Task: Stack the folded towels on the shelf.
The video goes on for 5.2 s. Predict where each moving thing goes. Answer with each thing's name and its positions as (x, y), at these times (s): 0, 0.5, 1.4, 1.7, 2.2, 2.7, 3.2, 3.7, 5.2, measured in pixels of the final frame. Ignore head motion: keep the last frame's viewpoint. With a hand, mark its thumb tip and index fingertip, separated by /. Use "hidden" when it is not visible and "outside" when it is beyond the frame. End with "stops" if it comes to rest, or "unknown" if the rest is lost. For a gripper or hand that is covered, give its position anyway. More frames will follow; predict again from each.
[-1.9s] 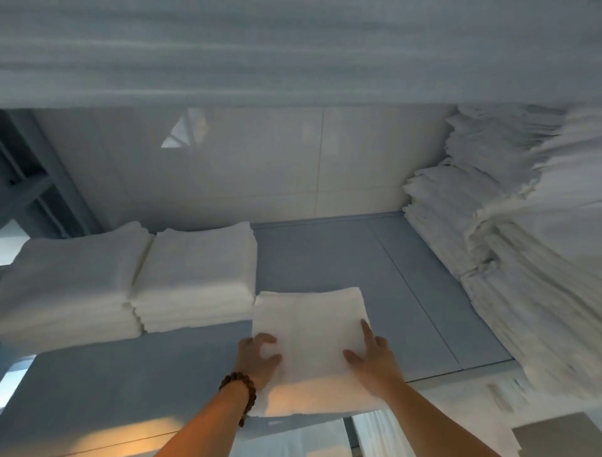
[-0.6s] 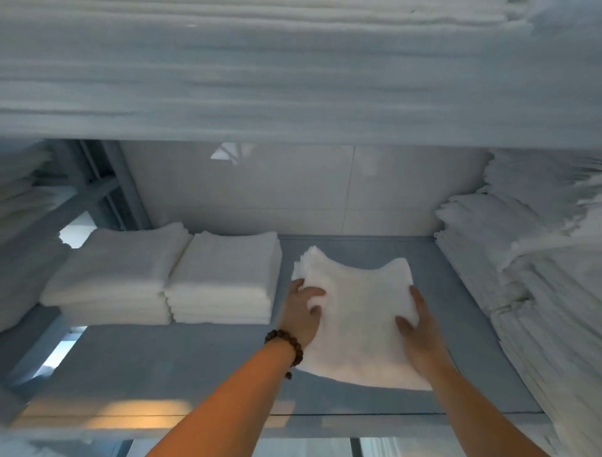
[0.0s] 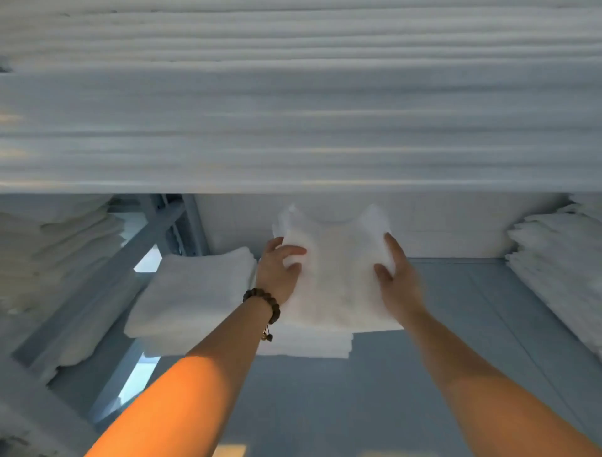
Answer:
folded white towel bundle: (336, 271) (298, 274) (299, 274) (301, 273) (305, 280) (304, 281) (303, 280) (303, 285) (304, 279)
left hand: (296, 264)/(308, 253) (260, 268)/(271, 262) (266, 276)/(282, 264) (269, 294)/(283, 269) (271, 310)/(286, 273) (289, 311)/(295, 278) (280, 310)/(290, 270) (272, 321)/(282, 295) (325, 312)/(317, 278)
right hand: (379, 265)/(387, 235) (331, 265)/(339, 244) (339, 287)/(326, 260) (347, 293)/(329, 269) (350, 305)/(333, 268) (354, 309)/(328, 275) (339, 292)/(328, 267) (344, 313)/(330, 280) (348, 268)/(340, 271)

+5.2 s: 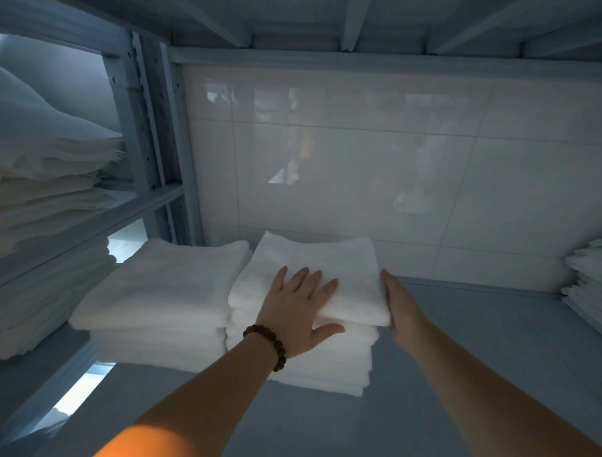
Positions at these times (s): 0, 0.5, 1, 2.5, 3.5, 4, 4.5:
left hand: (341, 324)/(332, 280) (328, 307)/(312, 280) (300, 285)/(301, 267) (82, 320)/(82, 297) (109, 324)/(134, 284) (126, 296)/(93, 268) (97, 303)/(99, 302)
right hand: (374, 271)/(361, 277) (363, 257)/(343, 266) (315, 286)/(316, 269) (168, 325)/(178, 301) (168, 323)/(165, 283) (175, 308)/(169, 270) (137, 329)/(115, 297)

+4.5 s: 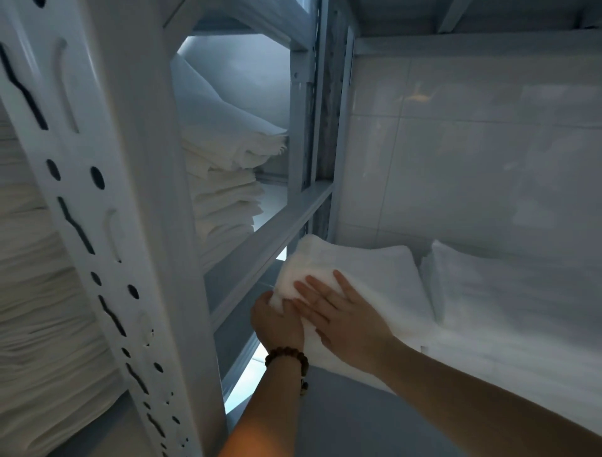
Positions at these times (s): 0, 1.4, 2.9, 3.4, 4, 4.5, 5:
folded white towel: (356, 285) (357, 284) (359, 279) (365, 274) (350, 260) (336, 262) (354, 269)
left hand: (283, 297)/(281, 295) (279, 282)/(287, 289) (287, 276)/(282, 283) (310, 265)/(306, 252) (305, 265)/(310, 253) (332, 272)/(332, 270) (350, 278)/(331, 266)
right hand: (324, 330)/(304, 294) (306, 311)/(306, 277) (309, 308)/(310, 264) (324, 314)/(326, 267) (332, 303)/(316, 268) (340, 262)/(324, 238) (366, 265)/(378, 253)

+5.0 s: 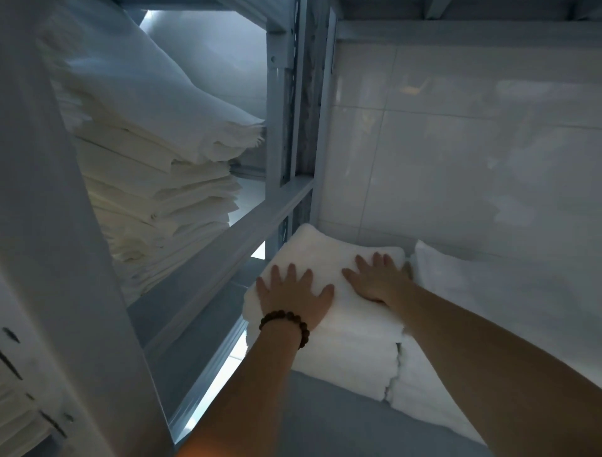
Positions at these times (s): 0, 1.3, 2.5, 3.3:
folded white towel bundle: (513, 306) (513, 306) (488, 303) (489, 308)
left hand: (328, 284)/(309, 269) (451, 349)/(465, 298) outside/(572, 314) outside/(558, 331)
right hand: (346, 269)/(360, 255) (567, 315)/(554, 299) (587, 292)/(540, 299) (586, 358)/(541, 363)

